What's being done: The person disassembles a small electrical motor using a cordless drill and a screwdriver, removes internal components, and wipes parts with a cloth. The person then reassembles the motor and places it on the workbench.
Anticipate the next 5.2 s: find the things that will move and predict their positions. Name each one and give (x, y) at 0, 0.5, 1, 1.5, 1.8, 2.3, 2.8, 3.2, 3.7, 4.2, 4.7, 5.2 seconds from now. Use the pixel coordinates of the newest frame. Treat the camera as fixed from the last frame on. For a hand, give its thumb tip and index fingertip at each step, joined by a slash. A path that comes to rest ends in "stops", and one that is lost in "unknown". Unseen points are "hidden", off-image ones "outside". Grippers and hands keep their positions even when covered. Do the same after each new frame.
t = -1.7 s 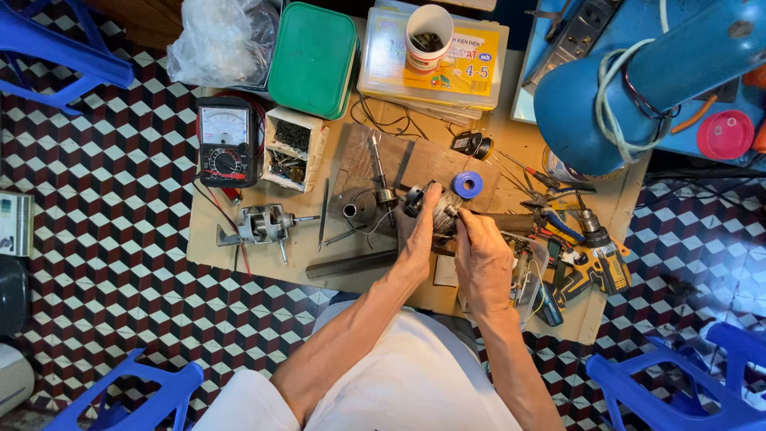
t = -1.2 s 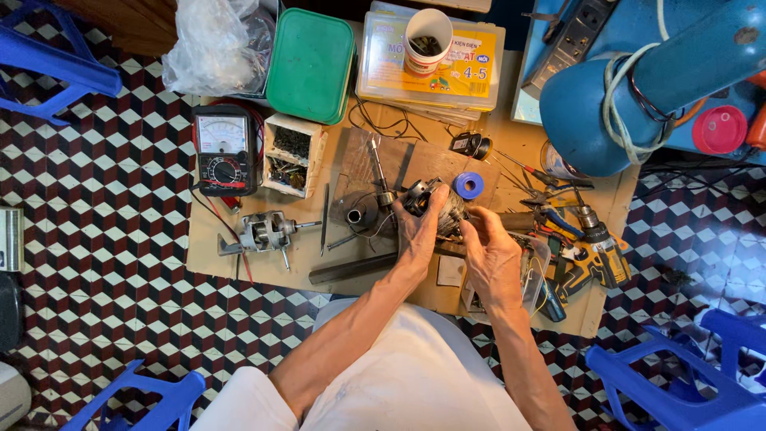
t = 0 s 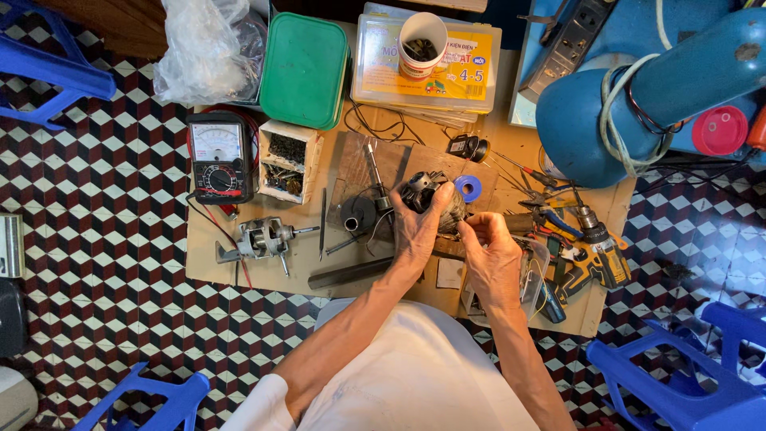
small metal electric motor: (433, 201) (441, 208) (445, 209) (415, 204) (413, 198) (416, 200) (408, 194) (417, 196) stops
yellow and black cordless drill: (596, 259) (596, 259) (596, 259) (596, 259) (603, 254) (603, 253) (677, 316) (592, 325) (548, 304) (544, 300) stops
metal motor end cover: (452, 213) (453, 212) (455, 215) (427, 213) (425, 206) (427, 207) (418, 197) (428, 197) stops
left hand: (448, 193)/(411, 183) (439, 188)/(412, 189) (439, 184)/(432, 190) (409, 176)/(417, 192) (402, 166)/(414, 184) (404, 168)/(418, 188) (389, 159)/(415, 179) (398, 162)/(422, 181) stops
right hand: (462, 225)/(469, 221) (462, 222)/(469, 212) (466, 223)/(471, 218) (585, 278)/(593, 289) (577, 265)/(589, 272) (571, 269)/(582, 280) (619, 312)/(631, 312) (552, 313)/(566, 288) (514, 295)/(528, 275) (514, 289)/(524, 269) (511, 286)/(521, 266) (511, 283)/(521, 264)

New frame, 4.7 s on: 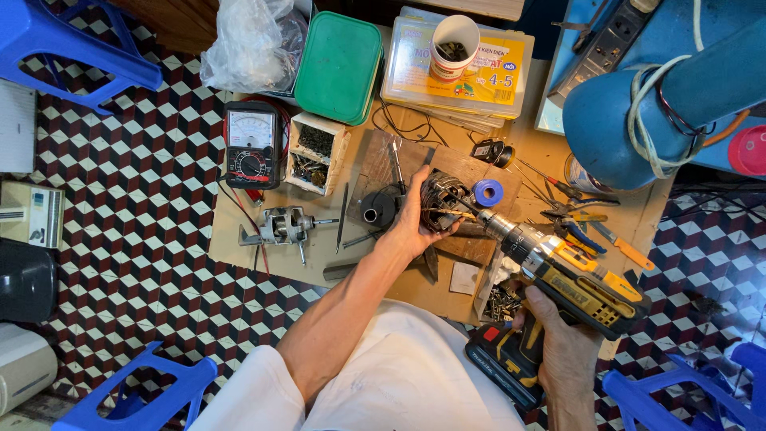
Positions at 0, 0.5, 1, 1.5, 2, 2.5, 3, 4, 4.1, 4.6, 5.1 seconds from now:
small metal electric motor: (442, 200) (442, 199) (441, 199) (442, 197) (442, 199) (440, 198) (439, 199) (441, 194) (439, 196) (423, 197) (430, 199)
yellow and black cordless drill: (564, 292) (563, 292) (564, 291) (565, 291) (567, 292) (564, 292) (564, 292) (551, 309) (568, 317) (568, 315) (566, 310)
metal motor end cover: (451, 204) (451, 203) (451, 202) (452, 201) (453, 203) (451, 202) (450, 203) (451, 197) (447, 199) (431, 204) (438, 206)
left hand: (424, 167)/(448, 189) (425, 166)/(448, 189) (426, 165)/(448, 189) (426, 167)/(441, 183) (426, 167)/(442, 184) (425, 167)/(442, 185) (424, 167)/(443, 186) (421, 162)/(449, 178) (418, 164)/(446, 180) (398, 166)/(442, 183) (403, 169)/(442, 181)
right hand: (532, 291)/(543, 272) (532, 288)/(543, 271) (529, 291)/(540, 275) (530, 298)/(538, 277) (531, 300)/(538, 280) (530, 300)/(539, 279) (529, 301)/(537, 281) (519, 332)/(513, 314) (525, 331)/(536, 314) (525, 326)/(532, 315) (524, 320)/(534, 306)

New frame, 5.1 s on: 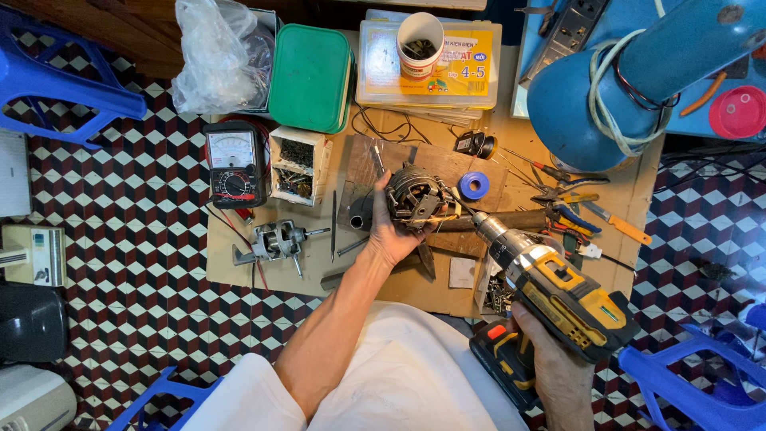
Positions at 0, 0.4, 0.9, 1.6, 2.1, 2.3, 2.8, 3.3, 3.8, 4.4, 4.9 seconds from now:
small metal electric motor: (414, 198) (416, 197) (419, 196) (421, 198) (419, 197) (415, 191) (428, 203) (434, 204) (431, 200) (427, 184) (429, 202)
yellow and black cordless drill: (555, 297) (555, 295) (557, 297) (556, 297) (587, 321) (660, 367) (634, 264) (624, 255) stops
metal motor end cover: (424, 204) (425, 202) (429, 203) (431, 205) (430, 201) (425, 197) (437, 209) (447, 207) (446, 202) (444, 187) (444, 206)
left hand: (383, 171)/(425, 178) (384, 169)/(428, 177) (388, 168)/(429, 178) (390, 169)/(431, 179) (390, 169)/(429, 177) (392, 163)/(429, 173) (408, 173)/(443, 186) (405, 181)/(444, 188) (401, 179)/(441, 184) (398, 166)/(437, 167) (399, 175)/(437, 194)
right hand: (519, 310)/(529, 294) (517, 308)/(531, 288) (516, 297)/(538, 266) (519, 298)/(534, 275) (542, 326)/(554, 309) (633, 358)/(647, 343) (632, 270)/(614, 264) (484, 258)/(518, 210) (439, 244)/(474, 180) (440, 273)/(447, 269) (458, 249)/(483, 205)

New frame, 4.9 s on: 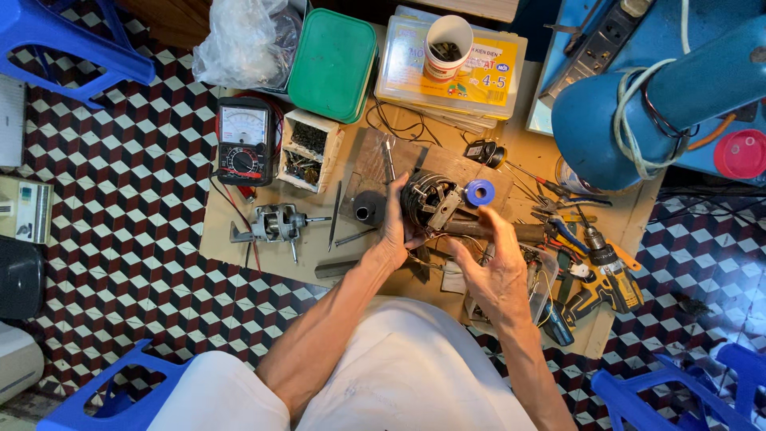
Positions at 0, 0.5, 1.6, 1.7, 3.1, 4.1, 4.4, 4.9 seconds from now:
small metal electric motor: (429, 201) (438, 205) (450, 212) (451, 210) (451, 215) (450, 219) stops
metal motor end cover: (443, 207) (454, 211) (466, 223) (466, 222) (460, 223) (458, 233) (459, 232) (453, 237)
left hand: (402, 171)/(437, 195) (416, 177)/(441, 201) (426, 180)/(452, 203) (425, 179)/(454, 201) (431, 188)/(460, 198) (436, 205)/(451, 208) (432, 207)/(452, 199) (432, 208)/(449, 211)
right hand: (451, 252)/(481, 211) (430, 239)/(470, 182) (445, 249)/(493, 200) (443, 248)/(494, 199) (500, 209)/(488, 211) (488, 221)/(483, 237) (488, 228)/(490, 243) (484, 236)/(480, 246)

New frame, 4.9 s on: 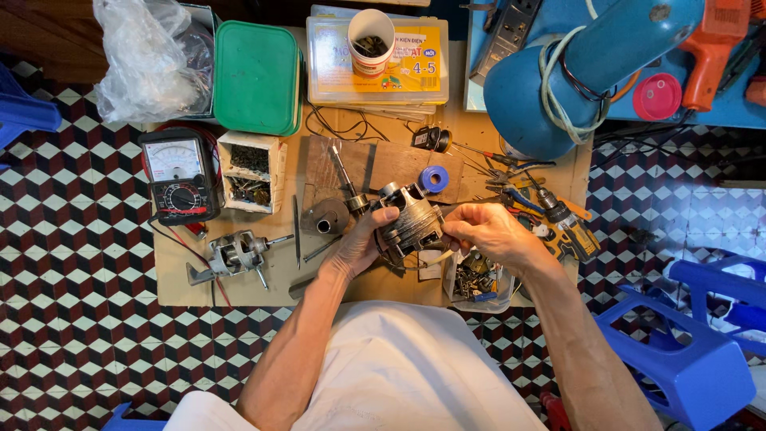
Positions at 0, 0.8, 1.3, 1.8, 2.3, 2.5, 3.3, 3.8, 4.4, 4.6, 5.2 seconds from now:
small metal electric motor: (409, 220) (392, 236) (388, 245) (387, 254) (393, 256) (393, 255) (390, 229) (377, 216) (382, 220) (384, 218) (368, 209)
metal motor end cover: (418, 233) (400, 252) (394, 260) (393, 269) (401, 270) (403, 268) (399, 240) (388, 224) (393, 229) (402, 224) (451, 188)
thin metal screw: hidden hidden hidden hidden hidden hidden (420, 226) (422, 191) (405, 181) stops
left hand: (391, 211)/(408, 208) (386, 230)/(398, 206) (381, 238)/(393, 217) (381, 248)/(391, 227) (387, 253)/(395, 230) (387, 252)/(396, 227) (377, 225)/(384, 211) (362, 206)/(373, 206) (364, 214)/(378, 217) (364, 210)/(379, 211) (334, 189)/(382, 193)
right hand: (446, 226)/(445, 236) (429, 245)/(438, 246) (421, 253)/(427, 252) (420, 264)/(429, 266) (426, 263)/(437, 267) (426, 261)/(423, 259) (426, 231)/(423, 236) (424, 200)/(428, 197) (380, 250)/(409, 197) (379, 244)/(412, 199) (433, 208)/(466, 163)

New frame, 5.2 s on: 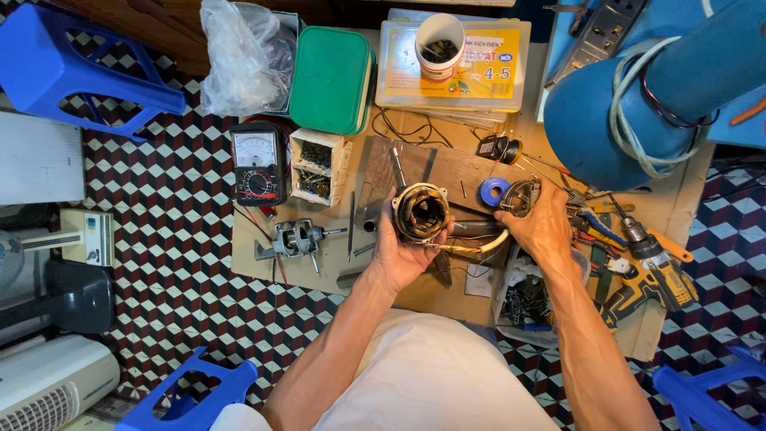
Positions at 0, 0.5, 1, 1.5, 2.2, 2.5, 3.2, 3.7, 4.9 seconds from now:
small metal electric motor: (421, 212) (444, 197) (496, 184) (502, 185) (468, 193) (470, 194) (475, 196) (461, 203) (442, 186)
metal motor end cover: (521, 199) (540, 196) hidden hidden hidden hidden hidden hidden (544, 207)
crumpled white cloth: (522, 271) (522, 271) (522, 271) (522, 271) (522, 271) (522, 271) (522, 271) (522, 271) (576, 267)
left hand: (390, 189)/(439, 198) (412, 177)/(460, 185) (461, 161)/(513, 178) (465, 168)/(515, 183) (439, 178)/(485, 195) (439, 173)/(481, 191) (441, 174)/(487, 196) (437, 177)/(479, 200) (421, 163)/(460, 182)
right hand: (496, 218)/(544, 173) (527, 208)/(570, 173) (513, 215)/(535, 193) (510, 217)/(536, 195) (477, 224)/(499, 202) (476, 227)/(498, 204) (480, 228)/(508, 203) (556, 238)/(564, 218) (578, 297)/(576, 285)

